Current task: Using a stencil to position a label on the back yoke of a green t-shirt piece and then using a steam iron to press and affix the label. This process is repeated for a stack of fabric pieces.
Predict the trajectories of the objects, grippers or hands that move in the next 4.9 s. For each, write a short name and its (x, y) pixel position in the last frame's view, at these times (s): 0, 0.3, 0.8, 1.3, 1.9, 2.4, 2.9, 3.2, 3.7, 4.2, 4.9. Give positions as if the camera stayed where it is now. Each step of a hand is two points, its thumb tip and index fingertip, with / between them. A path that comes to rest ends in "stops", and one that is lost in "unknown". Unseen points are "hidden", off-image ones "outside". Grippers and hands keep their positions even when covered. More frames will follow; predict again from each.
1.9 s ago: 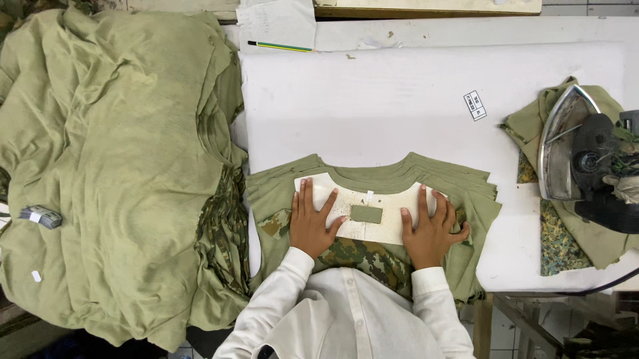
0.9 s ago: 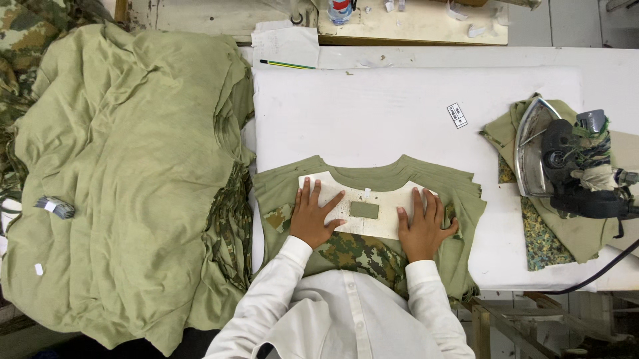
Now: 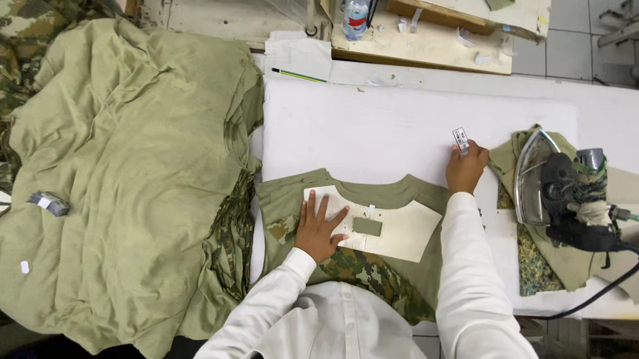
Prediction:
cream cardboard yoke stencil: (367, 224) (366, 224) (365, 223) (364, 221) (366, 223) (368, 221) (350, 214) (350, 214) (341, 211) (340, 212) (345, 209)
small white printed label: (460, 140) (460, 139) (384, 199) (360, 224) (365, 225) (365, 223) stops
steam iron: (567, 191) (567, 191) (567, 191) (567, 191) (567, 191) (542, 192) (407, 245) (403, 249) (379, 218) (377, 244) (388, 235)
left hand: (350, 240)/(347, 212) (349, 240)/(347, 212) (347, 241)/(349, 214) (345, 243)/(355, 227) (345, 240)/(357, 226) (346, 240)/(357, 223) (345, 241)/(356, 226) (345, 242)/(355, 225) (346, 239)/(349, 212) (324, 208)/(301, 186) (330, 219)/(309, 179)
right hand: (452, 150)/(467, 144) (453, 143)/(464, 142) (391, 206)/(390, 197) (363, 227)/(373, 225) (459, 178)/(463, 183) (553, 200)/(567, 184) (424, 259)/(429, 235) (399, 251)/(423, 235) (372, 210)/(399, 205) (375, 239)/(400, 236) (380, 233)/(411, 225)

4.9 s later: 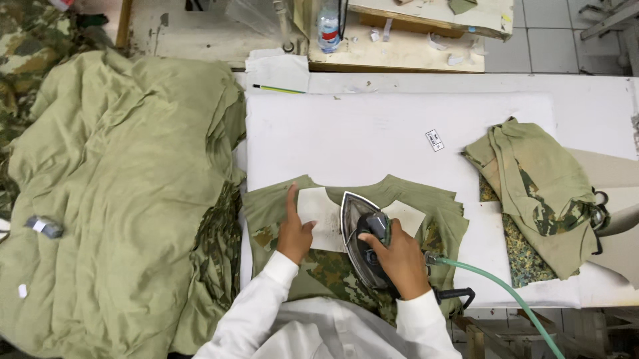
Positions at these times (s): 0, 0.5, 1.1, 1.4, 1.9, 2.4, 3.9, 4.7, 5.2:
cream cardboard yoke stencil: (332, 217) (296, 109) stops
steam iron: (371, 239) (535, 199) (539, 185) stops
green and camouflage t-shirt piece: (334, 274) (334, 274) (340, 271) (346, 280) (346, 263) (348, 278) (354, 258) stops
left hand: (313, 228)/(291, 190) (297, 176)/(281, 150) (295, 278)/(300, 258) (283, 251)/(282, 250) (283, 245)/(285, 233) (269, 259)/(277, 251) (268, 231)/(252, 213) (311, 210)/(305, 193) (332, 210)/(336, 192)
right hand: (361, 238)/(394, 228) (543, 193)/(577, 183) (387, 325)/(389, 311) (413, 296)/(413, 296) (391, 296)/(393, 296) (456, 320)/(435, 295) (469, 231)/(480, 219) (406, 219)/(410, 215) (340, 120)/(356, 93)

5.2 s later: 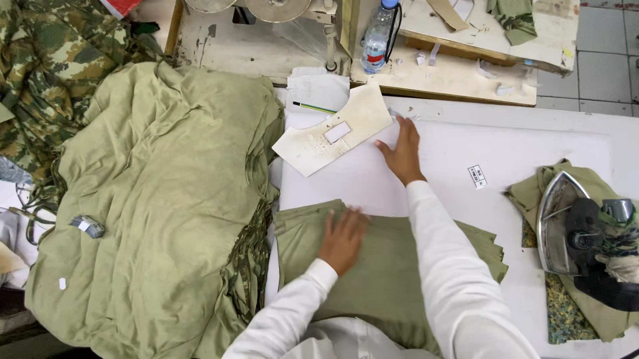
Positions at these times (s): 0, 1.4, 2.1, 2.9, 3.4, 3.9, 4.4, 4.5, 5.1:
cream cardboard yoke stencil: (335, 131) (386, 263) (384, 259) stops
left hand: (363, 239)/(369, 222) (348, 270)/(358, 251) (359, 272)/(353, 242) (357, 267)/(351, 237) (355, 265)/(351, 238) (359, 269)/(353, 239) (363, 282)/(363, 247) stops
right hand: (380, 148)/(399, 123) (409, 287)/(426, 266) (408, 275)/(419, 255) (408, 272)/(421, 251) (405, 275)/(420, 252) (407, 275)/(420, 253) (406, 275)/(420, 253) (406, 275)/(421, 254) (445, 235)/(454, 229)

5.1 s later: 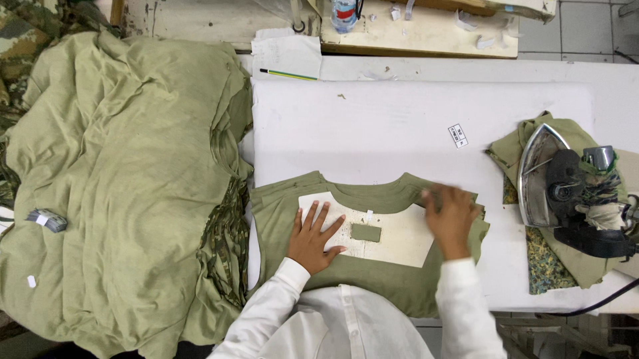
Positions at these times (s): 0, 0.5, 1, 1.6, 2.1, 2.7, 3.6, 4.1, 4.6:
cream cardboard yoke stencil: (366, 230) (370, 233) (369, 231) (369, 229) (369, 234) (361, 229) (342, 221) stops
small white printed label: (457, 136) (447, 146) (367, 239) (368, 234) (368, 237) (366, 235) (361, 232) stops
steam iron: (569, 189) (569, 189) (569, 189) (569, 189) (570, 191) (415, 255) (380, 234) (375, 252) (380, 251)
left hand: (348, 256)/(345, 223) (348, 263)/(346, 227) (346, 268)/(352, 238) (348, 264)/(358, 241) (348, 261)/(358, 242) (347, 264)/(356, 243) (343, 265)/(351, 239) (333, 250)/(318, 219) (322, 236)/(295, 209)
right hand: (427, 202)/(436, 195) (446, 159)/(452, 156) (368, 251)/(379, 240) (373, 245)/(383, 236) (580, 185)/(600, 177) (425, 272)/(441, 249) (378, 229)/(400, 228) (376, 252)/(398, 246) (378, 252)/(402, 242)

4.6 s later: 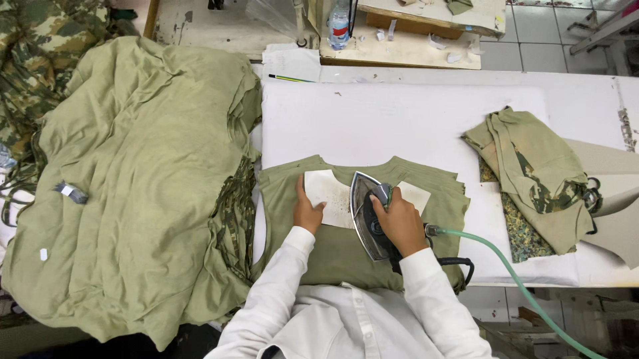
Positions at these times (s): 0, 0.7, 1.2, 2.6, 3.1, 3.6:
cream cardboard yoke stencil: (341, 200) (312, 102) stops
small white printed label: (358, 209) (358, 209) (358, 209) hidden hidden outside
steam iron: (375, 215) (517, 168) (530, 169) stops
stack of green t-shirt pieces: (361, 225) (361, 225) (365, 230) hidden hidden outside
green and camouflage t-shirt piece: (349, 245) (349, 245) (365, 232) hidden outside outside
left hand: (324, 207)/(299, 182) (311, 167)/(285, 142) (306, 205)/(290, 194) unknown
right hand: (373, 204)/(394, 200) (522, 153)/(548, 137) (420, 212)/(440, 194) unknown

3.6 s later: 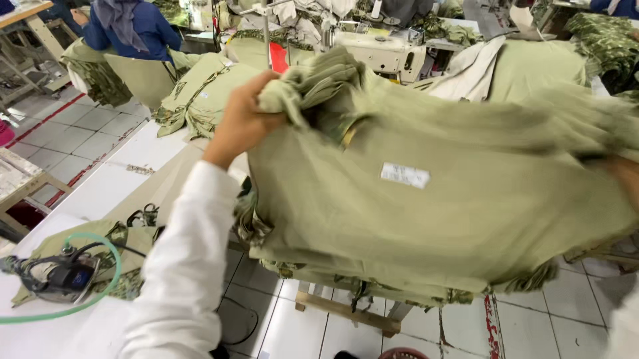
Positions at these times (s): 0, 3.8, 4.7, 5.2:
left hand: (292, 125)/(287, 94) outside outside outside
right hand: (573, 151)/(601, 128) outside outside outside

